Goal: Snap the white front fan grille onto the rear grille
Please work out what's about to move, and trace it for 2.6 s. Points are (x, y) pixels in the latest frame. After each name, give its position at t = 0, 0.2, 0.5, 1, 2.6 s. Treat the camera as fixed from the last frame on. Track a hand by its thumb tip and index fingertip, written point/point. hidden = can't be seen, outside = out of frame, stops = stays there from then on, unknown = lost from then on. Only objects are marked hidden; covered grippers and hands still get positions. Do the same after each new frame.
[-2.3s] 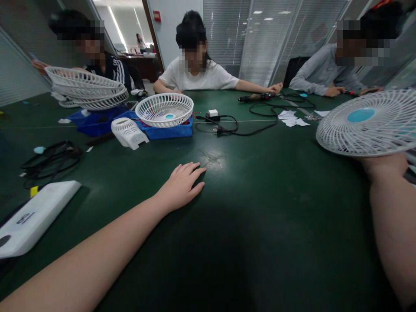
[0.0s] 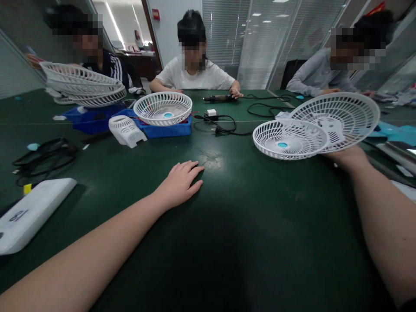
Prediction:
white front fan grille with blue center cap: hidden (278, 145) (265, 168) (230, 227) (237, 236)
white rear fan grille with motor housing: hidden (319, 123) (292, 132) (243, 149) (245, 149)
left hand: (202, 182)/(203, 168) (201, 179)/(203, 168) (188, 160)/(194, 160) (196, 168)/(199, 172) (204, 182)/(211, 171)

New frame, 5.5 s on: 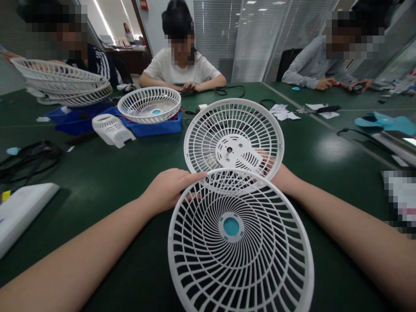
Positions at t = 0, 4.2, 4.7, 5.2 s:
white front fan grille with blue center cap: (237, 238) (232, 150) stops
left hand: (199, 193)/(205, 174) (192, 179)/(182, 141) (192, 176)/(187, 145) (189, 174)/(185, 143)

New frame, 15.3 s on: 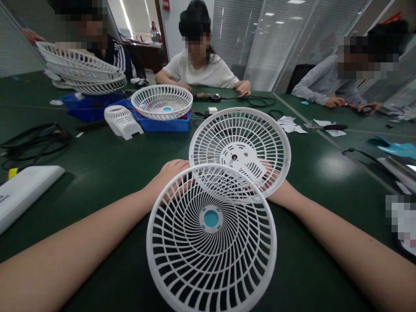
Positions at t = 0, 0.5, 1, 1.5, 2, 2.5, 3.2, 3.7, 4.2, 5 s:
white front fan grille with blue center cap: (211, 232) (213, 234) (212, 237) (210, 241) (212, 247) (211, 249) (212, 249) (212, 248) (211, 248) (221, 265)
left hand: (196, 179)/(198, 167) (196, 181)/(200, 169) (198, 184)/(204, 183) (196, 183)/(203, 183) (194, 185)/(196, 186) (193, 184)/(192, 187) (190, 168)/(190, 176) (190, 167)/(191, 175) (191, 171)/(192, 159) (200, 198)/(207, 189)

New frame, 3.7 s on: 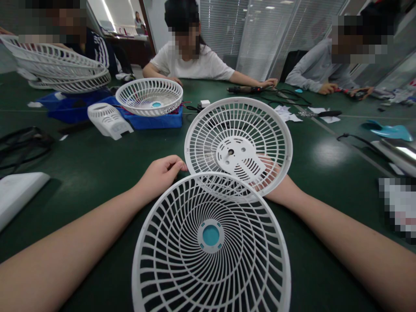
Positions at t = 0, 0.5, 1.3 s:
white front fan grille with blue center cap: (211, 244) (211, 244) (221, 260)
left hand: (185, 163)/(186, 172) (186, 168)/(186, 155) (197, 194)/(203, 185)

